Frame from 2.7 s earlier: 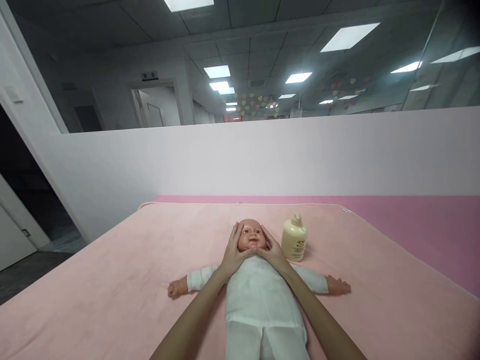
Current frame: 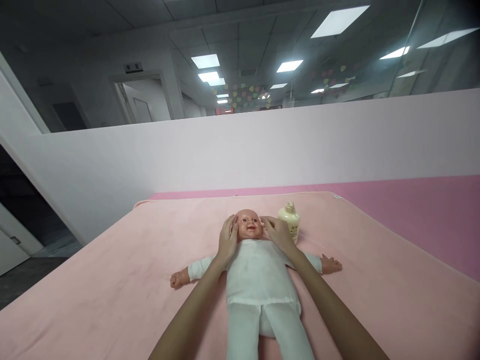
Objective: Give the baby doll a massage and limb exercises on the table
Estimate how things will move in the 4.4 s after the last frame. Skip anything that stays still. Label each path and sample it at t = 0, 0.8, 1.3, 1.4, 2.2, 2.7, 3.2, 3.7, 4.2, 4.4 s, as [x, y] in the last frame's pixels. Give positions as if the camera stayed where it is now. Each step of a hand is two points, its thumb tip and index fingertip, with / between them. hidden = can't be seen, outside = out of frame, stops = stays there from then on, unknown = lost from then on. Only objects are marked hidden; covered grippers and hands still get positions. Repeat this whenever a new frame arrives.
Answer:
left hand: [237, 224]/[238, 215] [281, 205]/[295, 210] [271, 293]/[280, 274] [264, 284]/[271, 267] [238, 276]/[255, 269] [267, 298]/[276, 276] [242, 265]/[248, 252] [247, 278]/[259, 274] [264, 292]/[273, 273] [250, 271]/[254, 254]
right hand: [263, 217]/[257, 220] [300, 207]/[286, 203] [297, 207]/[288, 200] [292, 212]/[281, 205] [257, 262]/[249, 258] [274, 254]/[268, 247] [250, 293]/[238, 295] [267, 258]/[262, 248] [269, 260]/[263, 253] [262, 279]/[253, 283]

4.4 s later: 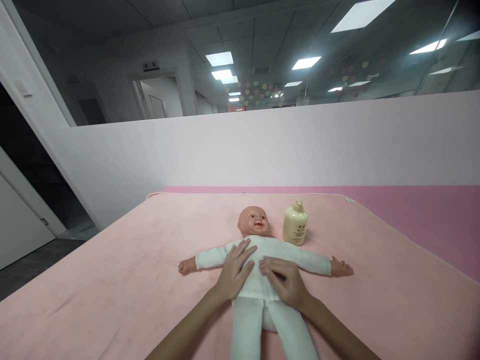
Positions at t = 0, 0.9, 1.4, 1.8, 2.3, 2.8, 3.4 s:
left hand: [254, 263]/[259, 248] [272, 297]/[286, 285] [249, 257]/[250, 241] [253, 253]/[244, 237] [251, 249]/[237, 238] [225, 257]/[212, 242] [203, 255]/[196, 246]
right hand: [266, 271]/[257, 274] [277, 247]/[272, 239] [259, 277]/[248, 277] [259, 258]/[259, 240] [263, 249]/[274, 238] [295, 258]/[308, 246] [326, 259]/[332, 251]

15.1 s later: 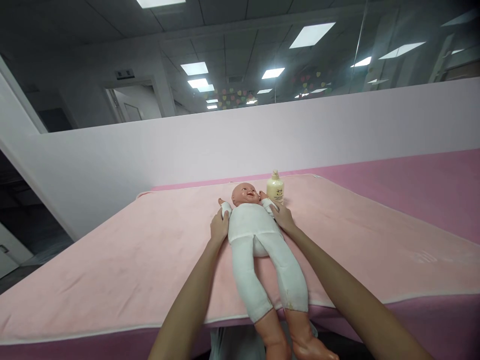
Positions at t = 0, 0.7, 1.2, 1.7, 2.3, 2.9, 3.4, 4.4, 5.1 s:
left hand: [228, 211]/[227, 210] [225, 214]/[224, 208] [226, 218]/[218, 207] [225, 220]/[224, 217] [228, 217]/[230, 213] [228, 213]/[227, 221] [228, 213]/[226, 222] unknown

